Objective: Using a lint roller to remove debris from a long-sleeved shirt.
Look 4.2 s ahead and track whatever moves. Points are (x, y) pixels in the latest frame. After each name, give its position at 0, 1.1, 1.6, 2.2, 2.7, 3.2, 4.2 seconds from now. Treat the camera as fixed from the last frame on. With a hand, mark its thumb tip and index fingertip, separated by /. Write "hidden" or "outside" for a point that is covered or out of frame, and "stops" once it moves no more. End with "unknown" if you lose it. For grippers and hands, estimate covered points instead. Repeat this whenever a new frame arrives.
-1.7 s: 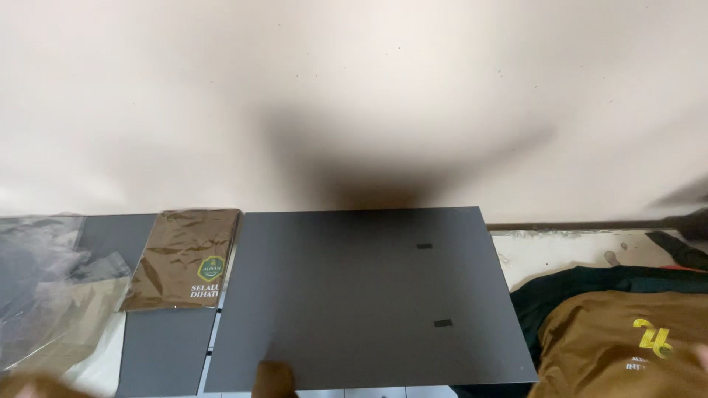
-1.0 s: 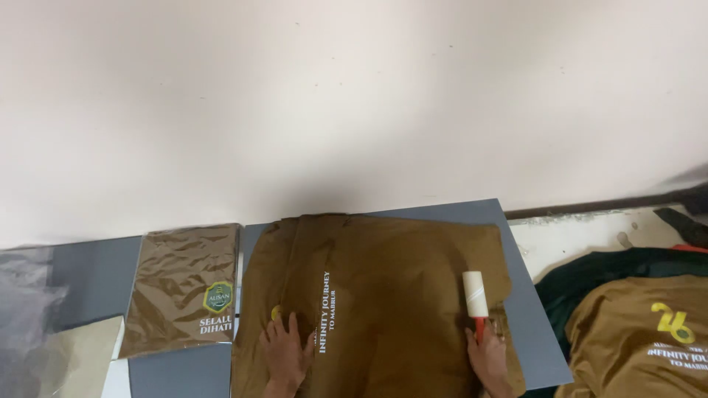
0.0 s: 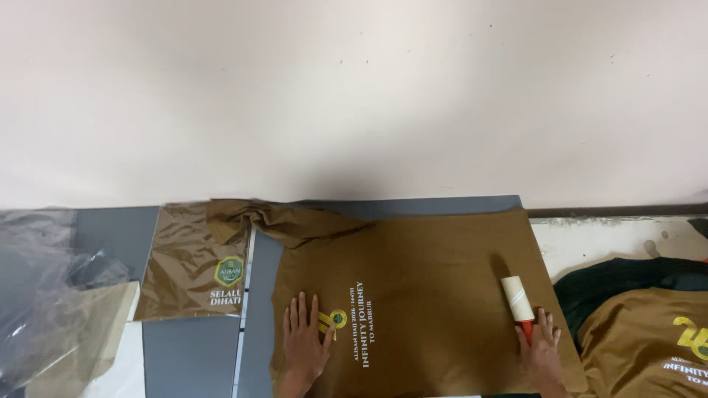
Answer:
brown long-sleeved printed shirt: (415, 304) (404, 303) (401, 294) (403, 283) stops
lint roller with red handle: (520, 308) (486, 269) (481, 219) (387, 299) (544, 250) (370, 270) (471, 238)
left hand: (333, 322)/(312, 296) (343, 259)/(326, 230) (344, 228)/(312, 207) (327, 259)/(312, 231) (309, 249)/(284, 220) (332, 259)/(328, 235) (349, 259)/(334, 226)
right hand: (517, 330)/(534, 321) (492, 288)/(506, 266) (485, 241)/(495, 229) (404, 312)/(415, 304) (528, 271)/(536, 269) (391, 282)/(393, 269) (473, 265)/(477, 260)

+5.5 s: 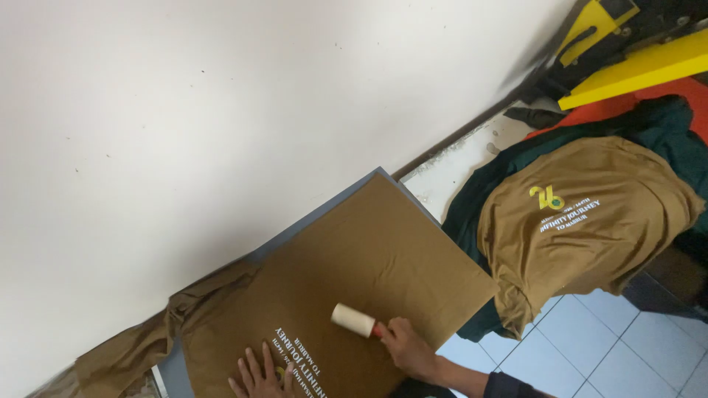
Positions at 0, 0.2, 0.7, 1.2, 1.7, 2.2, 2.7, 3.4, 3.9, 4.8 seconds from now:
brown long-sleeved printed shirt: (332, 301) (332, 301) (332, 301) (332, 301) (332, 301) (338, 312) (323, 303) (314, 308) stops
lint roller with red handle: (362, 324) (440, 248) (366, 347) (458, 255) (492, 275) (418, 285) (366, 235) (411, 297) (398, 311) (407, 282)
left hand: (290, 358)/(264, 340) (294, 364)/(263, 345) (290, 384)/(260, 374) (294, 390)/(263, 371) outside/(264, 380) (309, 396)/(279, 379) (278, 330)/(247, 319) outside/(284, 396) outside outside
right hand: (390, 330)/(387, 315) (448, 269)/(450, 261) (399, 348)/(393, 334) (466, 283)/(467, 278) (493, 304)/(493, 292) (433, 300)/(435, 281) (381, 249)/(381, 235) (425, 311)/(432, 302) (425, 323)/(428, 317) (431, 296)/(429, 287)

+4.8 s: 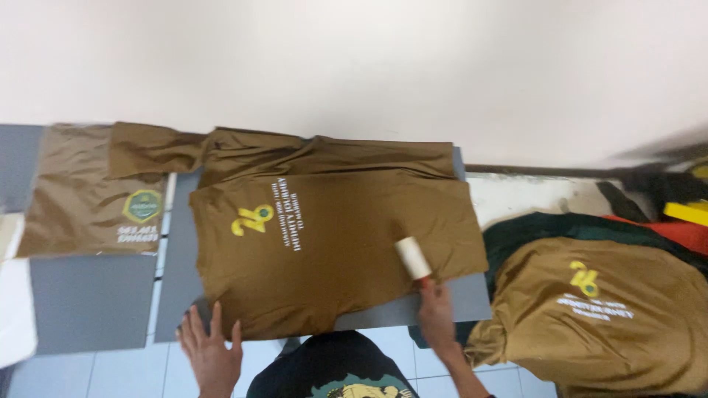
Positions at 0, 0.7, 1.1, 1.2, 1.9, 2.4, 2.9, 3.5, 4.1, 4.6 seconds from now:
brown long-sleeved printed shirt: (332, 232) (331, 214) (323, 224) (323, 224) (323, 224) (323, 224) (323, 224) (323, 224) (323, 224) (331, 218)
lint roller with red handle: (417, 266) (319, 294) (294, 293) (291, 305) (248, 295) (255, 335) (354, 311) (501, 294) (520, 303) (510, 293)
left hand: (235, 318)/(215, 299) (239, 337)/(232, 344) (207, 328)/(196, 326) (195, 311)/(191, 296) (195, 273)/(192, 257) (197, 272)/(186, 256) (240, 303)/(237, 279) (259, 316)/(256, 281) (256, 314)/(245, 278) (248, 319)/(196, 319)
right hand: (429, 292)/(433, 285) (345, 305)/(341, 294) (323, 290)/(312, 278) (317, 294)/(304, 280) (275, 281)/(263, 272) (282, 312)/(270, 304) (357, 350)/(357, 334) (478, 316)/(487, 314) (503, 324)/(507, 324) (497, 322)/(498, 323)

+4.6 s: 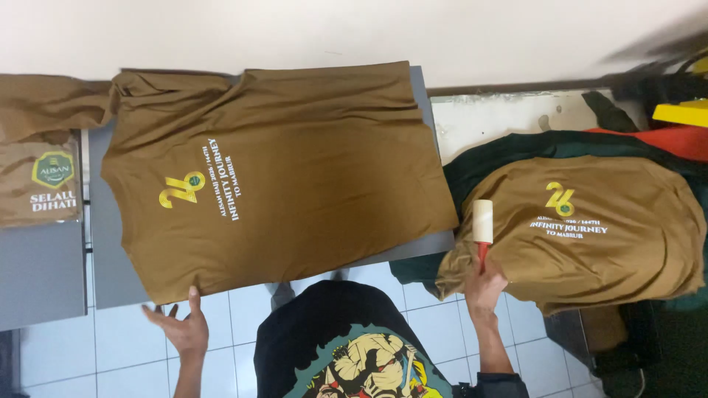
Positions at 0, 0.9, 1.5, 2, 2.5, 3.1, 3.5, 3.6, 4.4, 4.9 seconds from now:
brown long-sleeved printed shirt: (271, 177) (291, 223) (119, 295) (164, 240) (168, 258) (285, 308) (336, 293) (353, 281) (231, 297) (224, 246)
lint roller with red handle: (482, 232) (370, 215) (302, 187) (306, 203) (316, 215) (320, 254) (500, 207) (585, 178) (497, 211) (480, 164)
left hand: (201, 291)/(147, 297) (156, 336)/(162, 316) outside (153, 231)/(108, 214) (223, 274)/(215, 266) (277, 326)/(278, 301) (253, 312)/(258, 295) (263, 306)/(268, 291) (8, 338)/(1, 334) (103, 200)/(80, 188)
right hand: (468, 264)/(470, 265) (376, 233)/(385, 233) (313, 207)/(317, 201) (313, 222)/(316, 224) (313, 242)/(319, 241) (320, 308)/(312, 276) (418, 272)/(461, 260) (457, 259)/(507, 249) (505, 237)/(506, 224) (463, 195)/(477, 193)

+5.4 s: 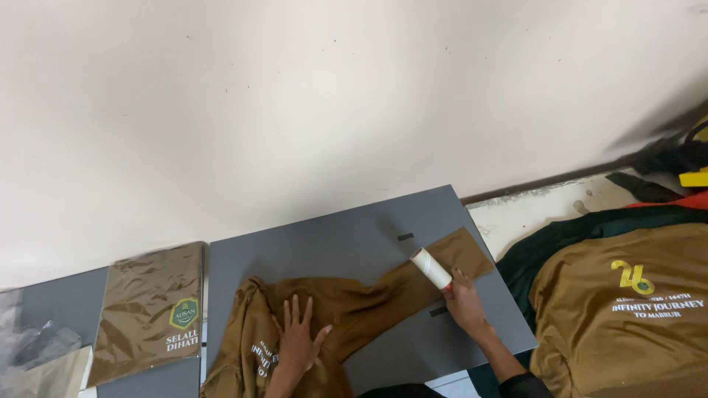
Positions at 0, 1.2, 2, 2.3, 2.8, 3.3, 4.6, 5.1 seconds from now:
brown long-sleeved printed shirt: (315, 326) (315, 326) (315, 326) (315, 326) (315, 326) (316, 307) (310, 321) (310, 321)
lint roller with red handle: (437, 275) (372, 321) (413, 311) (502, 261) (470, 281) (499, 251) (510, 273) (356, 312)
left hand: (328, 321)/(309, 292) (334, 321)/(315, 291) (342, 338)/(327, 306) (337, 335)/(321, 309) (341, 350)/(332, 340) (341, 360)/(339, 342) (316, 308)/(294, 284) (289, 303)/(271, 288)
right hand: (444, 286)/(451, 274) (387, 336)/(391, 318) (433, 326)/(437, 312) (495, 288)/(501, 278) (464, 299)/(474, 293) (482, 267)/(497, 268) (501, 295)/(507, 293) (381, 318)/(376, 303)

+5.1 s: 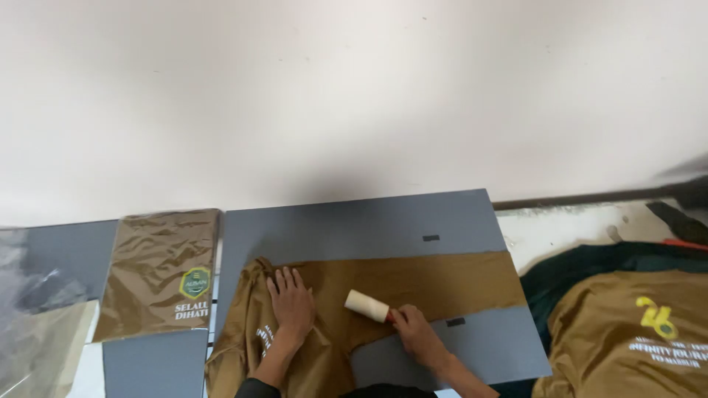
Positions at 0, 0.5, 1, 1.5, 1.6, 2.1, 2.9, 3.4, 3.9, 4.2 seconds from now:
lint roller with red handle: (375, 310) (353, 280) (346, 274) (332, 252) (341, 240) (381, 287) (411, 304) (493, 271) (539, 301) (457, 311)
left hand: (308, 287)/(293, 267) (311, 290)/(303, 263) (311, 292)/(302, 267) (307, 288)/(299, 267) (308, 290)/(298, 268) (336, 289)/(333, 260) (358, 308)/(351, 276) (352, 330)/(336, 298) (356, 344)/(333, 311) (360, 362)/(335, 325)
right hand: (399, 320)/(397, 304) (379, 276)/(370, 265) (365, 259)/(354, 252) (357, 253)/(347, 245) (361, 253)/(355, 244) (399, 308)/(399, 293) (431, 323)/(433, 309) (495, 301)/(500, 293) (530, 329)/(535, 321) (474, 339)/(478, 328)

